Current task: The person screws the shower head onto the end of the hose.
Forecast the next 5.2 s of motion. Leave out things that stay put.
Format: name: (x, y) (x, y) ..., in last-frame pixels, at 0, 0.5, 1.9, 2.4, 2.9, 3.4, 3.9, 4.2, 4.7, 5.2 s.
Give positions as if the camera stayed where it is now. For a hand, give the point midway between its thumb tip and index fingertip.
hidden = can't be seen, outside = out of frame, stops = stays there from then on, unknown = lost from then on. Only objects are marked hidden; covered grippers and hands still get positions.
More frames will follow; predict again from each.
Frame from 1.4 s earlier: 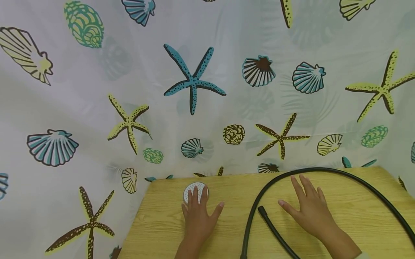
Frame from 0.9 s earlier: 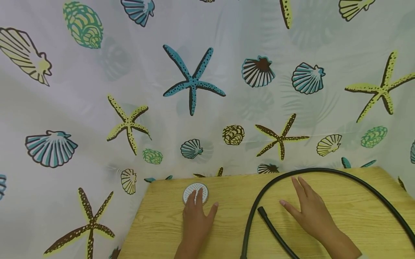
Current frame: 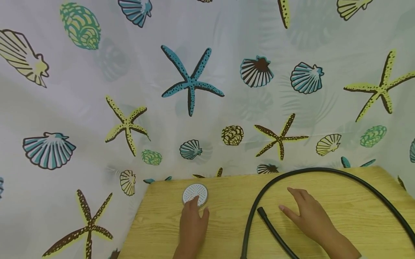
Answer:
left hand: (193, 194) (193, 197) (188, 200) (186, 201) (186, 204) stops
right hand: (265, 189) (265, 193) (262, 201) (262, 204) (261, 206) (262, 209) (262, 211) (261, 213) (259, 215) (258, 218)

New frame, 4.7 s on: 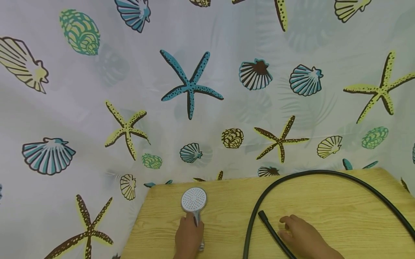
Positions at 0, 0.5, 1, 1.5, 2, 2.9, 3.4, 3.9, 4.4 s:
right hand: (260, 219) (259, 222) (258, 224) stops

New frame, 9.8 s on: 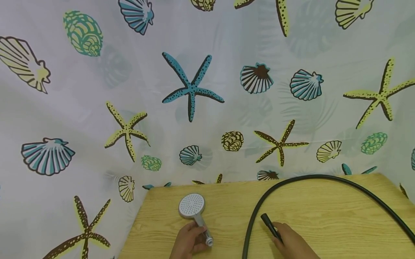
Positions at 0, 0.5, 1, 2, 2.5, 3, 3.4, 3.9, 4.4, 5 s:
chrome shower head: (196, 214) (196, 214) (196, 215) (194, 213) (195, 211) (194, 210) (195, 210) (196, 208) (199, 206) (200, 205)
left hand: (195, 215) (195, 215) (195, 215) (194, 213) (193, 211) (194, 210) (194, 209) (197, 208) (201, 207) (202, 205)
right hand: (255, 222) (254, 222) (254, 221) (253, 221) (253, 221) (249, 221) (246, 220) (244, 221) (241, 223) (239, 225)

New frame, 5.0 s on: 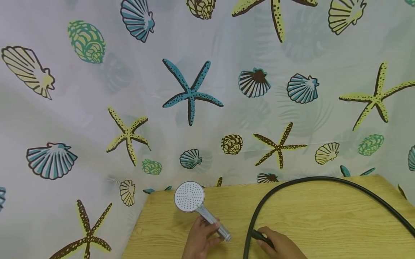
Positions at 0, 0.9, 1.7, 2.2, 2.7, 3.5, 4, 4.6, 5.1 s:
chrome shower head: (200, 208) (201, 208) (204, 210) (208, 209) (208, 210) stops
left hand: (203, 208) (204, 206) (208, 207) (211, 207) (213, 208) stops

